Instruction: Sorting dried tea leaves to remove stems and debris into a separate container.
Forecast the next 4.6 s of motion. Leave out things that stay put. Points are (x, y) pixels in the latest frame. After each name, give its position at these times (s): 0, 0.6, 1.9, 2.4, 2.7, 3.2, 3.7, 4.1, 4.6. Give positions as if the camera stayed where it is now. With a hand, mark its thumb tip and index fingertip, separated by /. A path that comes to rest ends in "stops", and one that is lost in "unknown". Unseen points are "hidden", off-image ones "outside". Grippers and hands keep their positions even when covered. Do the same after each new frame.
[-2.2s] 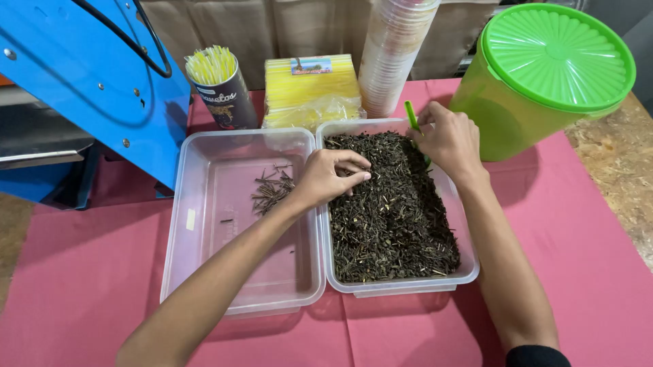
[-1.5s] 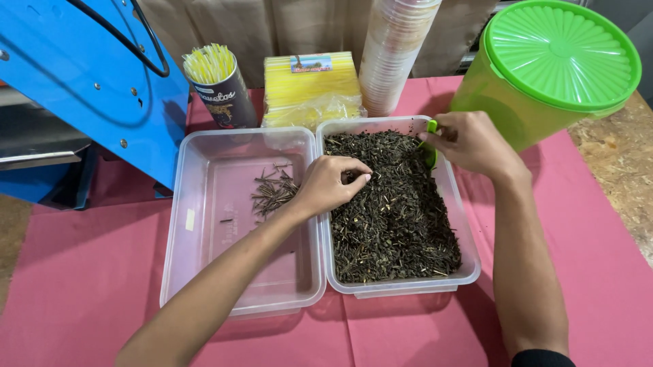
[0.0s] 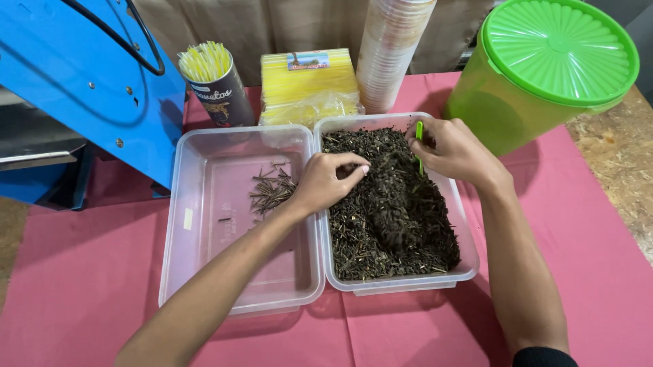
green plastic scoop: (419, 149) (420, 159) (418, 175) (397, 150) (417, 140) (426, 154) (410, 125) stops
left hand: (364, 169)/(372, 165) (362, 171)/(368, 168) (359, 170)/(368, 168) (357, 158)/(360, 154) stops
right hand: (409, 149)/(416, 146) (421, 152)/(412, 139) (417, 156)/(407, 152) (399, 137)/(393, 120) (420, 122)/(421, 101) (424, 136)/(436, 120) (393, 159)/(390, 153) (391, 175)/(381, 155) (388, 174)/(385, 166)

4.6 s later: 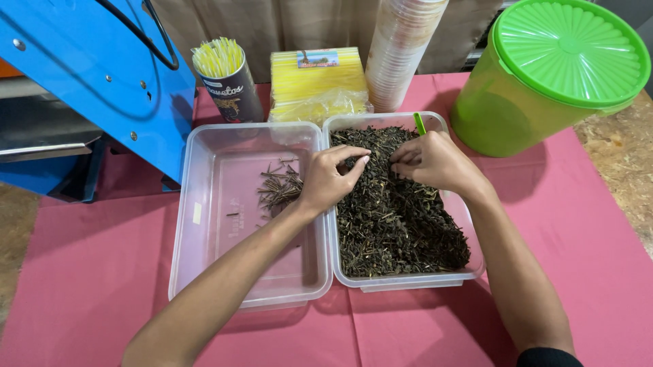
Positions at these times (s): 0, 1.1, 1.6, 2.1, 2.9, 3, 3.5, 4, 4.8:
small dried tea stem: hidden hidden hidden (391, 150) (382, 156) (379, 160) (378, 164) (375, 167) (326, 175)
left hand: (365, 159)/(372, 154) (365, 159)/(372, 154) (365, 159)/(372, 155) (366, 160)/(373, 155) (369, 164)/(378, 158) (370, 167)/(380, 161) (372, 167)/(381, 159) (370, 168)/(377, 166) (323, 177)/(329, 157)
right hand: (396, 173)/(392, 165) (397, 163)/(396, 154) (398, 159)/(395, 151) (394, 155)/(390, 146) (390, 161)/(383, 148) (388, 166)/(382, 155) (383, 170)/(378, 157) (380, 173)/(377, 159) (335, 176)/(329, 171)

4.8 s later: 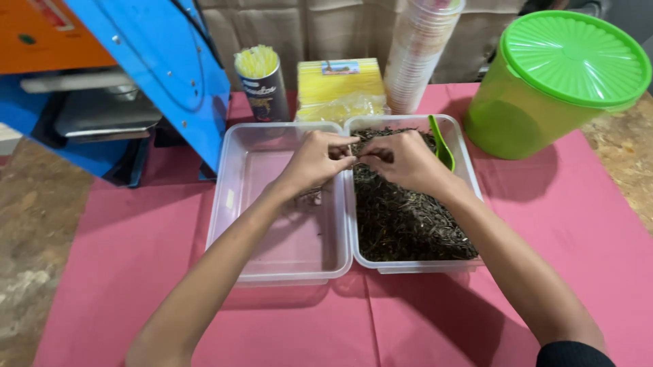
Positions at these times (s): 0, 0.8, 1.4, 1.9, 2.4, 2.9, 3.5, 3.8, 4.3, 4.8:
green plastic scoop: (442, 146) (442, 146) (448, 146) (450, 157) (464, 144) (452, 129) (448, 149) (442, 155) (453, 140) (456, 135)
small dried tea stem: (357, 159) (339, 159) hidden hidden hidden hidden hidden hidden hidden hidden
left hand: (354, 161)/(361, 144) (337, 161)/(340, 158) (430, 152)/(438, 151) (401, 129)/(407, 123) (399, 131)/(405, 127) (401, 138)/(408, 133) (412, 155)/(420, 154) (419, 161)/(423, 166) (415, 150)/(413, 158) (404, 138)/(404, 143)
right hand: (366, 160)/(360, 155) (343, 167)/(343, 161) (441, 142)/(450, 127) (429, 137)/(436, 113) (458, 134)/(465, 135) (447, 130)/(441, 127) (445, 152)/(457, 154) (435, 164)/(449, 169) (448, 133)/(452, 146) (459, 118)/(468, 115)

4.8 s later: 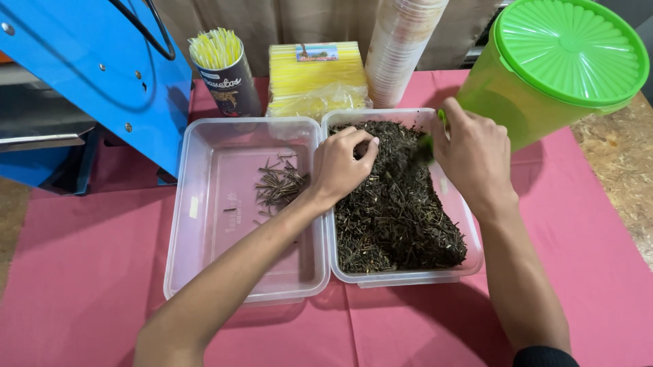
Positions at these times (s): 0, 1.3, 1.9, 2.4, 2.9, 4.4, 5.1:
green plastic scoop: (431, 138) (419, 157) (418, 151) (418, 152) (442, 158) (439, 192) (439, 192)
left hand: (376, 141)/(376, 146) (383, 152)/(381, 162) (393, 184)/(400, 164) (391, 167)/(391, 163) (384, 147)/(389, 145) (380, 146)/(387, 134) (382, 149)/(384, 147)
right hand: (434, 119)/(443, 115) (415, 135)/(420, 142) (424, 127)/(429, 135) (426, 126)/(432, 134) (442, 129)/(454, 124) (390, 153)/(389, 147) (394, 149)/(395, 145)

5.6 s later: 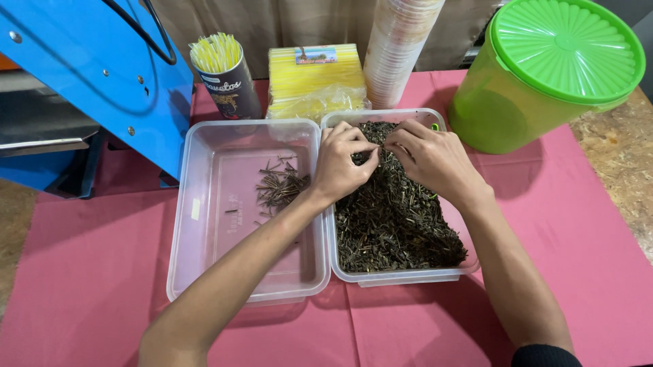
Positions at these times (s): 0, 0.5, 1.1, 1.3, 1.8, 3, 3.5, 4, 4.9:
left hand: (377, 151)/(379, 151) (379, 147)/(382, 144) (369, 135)/(370, 134) stops
right hand: (391, 148)/(390, 144) (391, 144)/(392, 138) (388, 163)/(385, 147) (400, 147)/(397, 142) (403, 193)/(414, 175) (377, 192)/(365, 183) (412, 237)/(408, 234) (392, 167)/(389, 165) (374, 201)/(366, 193)

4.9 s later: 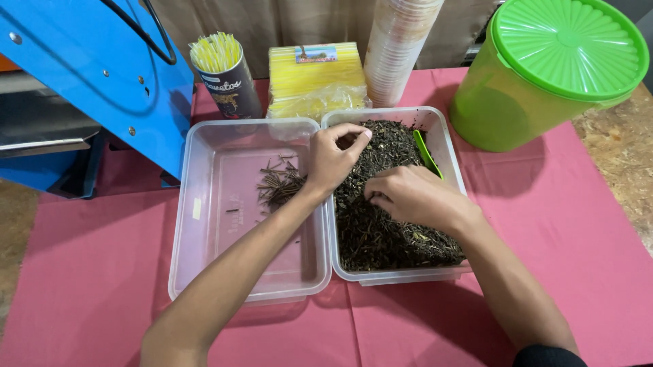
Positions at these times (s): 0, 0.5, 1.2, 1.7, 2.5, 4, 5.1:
left hand: (367, 133)/(371, 130) (368, 134)/(371, 132) (369, 134)/(372, 132) (368, 134)/(372, 131) (372, 140)/(377, 136) (370, 137)/(374, 133) (380, 150)/(380, 151)
right hand: (374, 200)/(366, 192) (401, 170)/(403, 165) (401, 169)/(400, 162) (394, 166)/(392, 160) (396, 151)/(389, 144) (403, 156)/(397, 148) (392, 142)/(384, 131)

